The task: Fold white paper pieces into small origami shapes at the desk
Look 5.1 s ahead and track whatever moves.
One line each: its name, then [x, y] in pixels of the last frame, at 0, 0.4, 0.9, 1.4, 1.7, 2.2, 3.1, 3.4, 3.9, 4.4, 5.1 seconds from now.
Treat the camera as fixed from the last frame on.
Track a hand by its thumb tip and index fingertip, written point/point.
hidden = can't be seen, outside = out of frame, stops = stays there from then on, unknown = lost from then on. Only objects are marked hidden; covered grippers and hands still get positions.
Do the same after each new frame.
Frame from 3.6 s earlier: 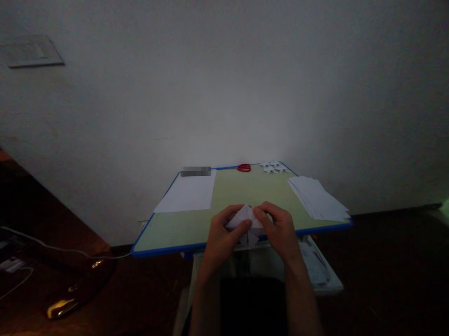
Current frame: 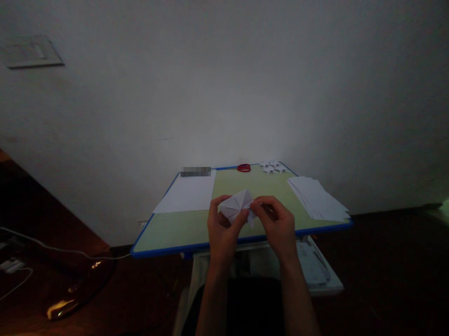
folded white origami paper: [239, 206] [239, 208] [238, 210] [238, 209] [238, 210] [238, 210] [236, 209] [239, 209] [239, 218] stops
left hand: [249, 210]/[230, 200] [249, 213]/[233, 202] [249, 214]/[236, 200] [249, 213]/[236, 200] [249, 213]/[237, 201] [249, 213]/[235, 201] [246, 212]/[232, 202] [250, 218]/[235, 197] [246, 220]/[239, 215] stops
right hand: [252, 205]/[254, 206] [254, 207]/[255, 208] [253, 208]/[254, 211] [252, 208]/[254, 209] [253, 208]/[255, 207] [252, 208]/[254, 208] [251, 208]/[251, 215] [254, 211]/[257, 220] [250, 214]/[252, 220] [249, 218]/[253, 225] [251, 218]/[254, 224]

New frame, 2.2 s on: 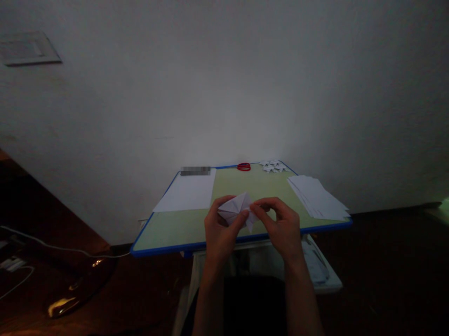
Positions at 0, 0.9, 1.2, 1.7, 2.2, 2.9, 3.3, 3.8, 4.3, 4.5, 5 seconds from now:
folded white origami paper: [238, 209] [236, 208] [239, 208] [239, 216] [238, 220] [238, 219] [240, 220] [238, 220] [240, 221] [239, 221] [243, 220]
left hand: [249, 211]/[235, 200] [246, 210]/[232, 200] [251, 217]/[235, 196] [246, 219]/[240, 214] [244, 220]/[238, 218] [245, 219]/[239, 216] [246, 221]/[241, 218] [244, 220]/[239, 217] [246, 220]/[240, 216] [244, 219]/[239, 216] [249, 220]/[243, 215]
right hand: [253, 207]/[255, 207] [252, 206]/[252, 214] [254, 209]/[257, 218] [250, 213]/[253, 219] [250, 217]/[253, 224] [252, 217]/[254, 222] [254, 215]/[256, 225] [252, 217]/[254, 223] [254, 213]/[254, 223] [252, 215]/[253, 223] [253, 209]/[254, 219]

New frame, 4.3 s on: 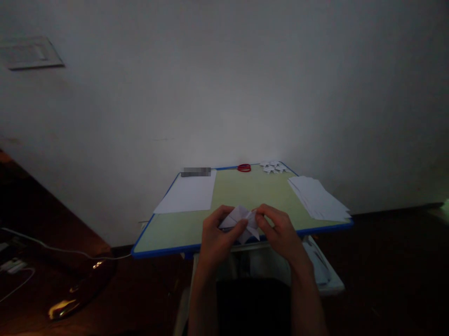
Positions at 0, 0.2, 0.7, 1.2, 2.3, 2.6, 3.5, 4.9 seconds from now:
folded white origami paper: [241, 222] [240, 222] [244, 222] [244, 220] [242, 220] [243, 222] [242, 226] [238, 201]
left hand: [247, 221]/[241, 217] [246, 220]/[240, 217] [250, 221]/[244, 216] [251, 222]/[246, 215] [249, 220]/[243, 213] [250, 222]/[243, 214] [250, 226]/[244, 217] [239, 211]/[234, 204]

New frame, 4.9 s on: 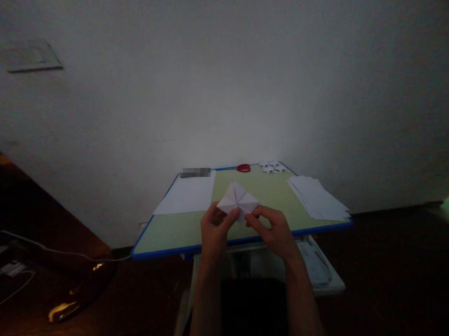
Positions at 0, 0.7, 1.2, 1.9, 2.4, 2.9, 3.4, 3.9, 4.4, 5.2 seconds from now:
folded white origami paper: [238, 202] [242, 209] [245, 218] [245, 223] [246, 222] stops
left hand: [239, 211]/[233, 205] [245, 212]/[241, 209] [251, 219]/[243, 208] [250, 222]/[244, 207] [251, 220]/[245, 207] [254, 220]/[249, 214] [254, 217]/[249, 212] [256, 220]/[253, 213] [256, 220]/[252, 214] [253, 216]/[249, 214]
right hand: [247, 216]/[248, 227] [251, 207]/[252, 197] [256, 214]/[258, 214] [256, 219]/[252, 220] [259, 219]/[255, 220] [259, 217]/[255, 217] [259, 212]/[255, 211] [257, 212]/[255, 205] stops

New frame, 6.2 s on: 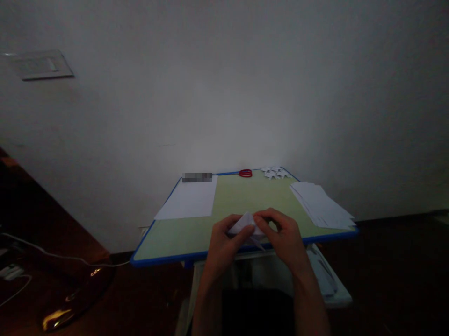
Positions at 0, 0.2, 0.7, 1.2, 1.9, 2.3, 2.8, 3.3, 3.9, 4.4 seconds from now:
folded white origami paper: [248, 228] [249, 226] [249, 228] [248, 230] [247, 230] [247, 217] [244, 216] stops
left hand: [254, 227]/[252, 224] [250, 222]/[254, 221] [254, 229]/[251, 223] [253, 230]/[250, 221] [250, 226]/[248, 219] [250, 226]/[245, 214] [246, 218]/[239, 216] [247, 219]/[236, 208] [247, 218]/[236, 207] [248, 220]/[238, 213]
right hand: [255, 218]/[253, 221] [256, 217]/[254, 220] [255, 216]/[252, 218] [257, 219]/[250, 213] [253, 220]/[251, 219] [257, 214]/[261, 213] [251, 224]/[254, 206] [257, 223]/[252, 216] [255, 223]/[251, 219] [255, 220]/[256, 219]

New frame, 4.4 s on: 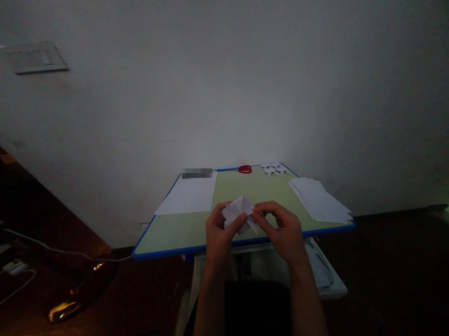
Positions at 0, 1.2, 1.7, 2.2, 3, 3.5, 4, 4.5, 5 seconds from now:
folded white origami paper: [240, 213] [240, 211] [240, 212] [240, 214] [237, 215] [240, 214] [241, 211] [239, 213] [250, 209]
left hand: [247, 215]/[237, 208] [251, 218]/[237, 202] [251, 217]/[236, 203] [250, 217]/[235, 205] [247, 218]/[233, 206] [250, 218]/[236, 205] [250, 217]/[237, 200] [246, 213]/[232, 203] [237, 207]/[228, 195]

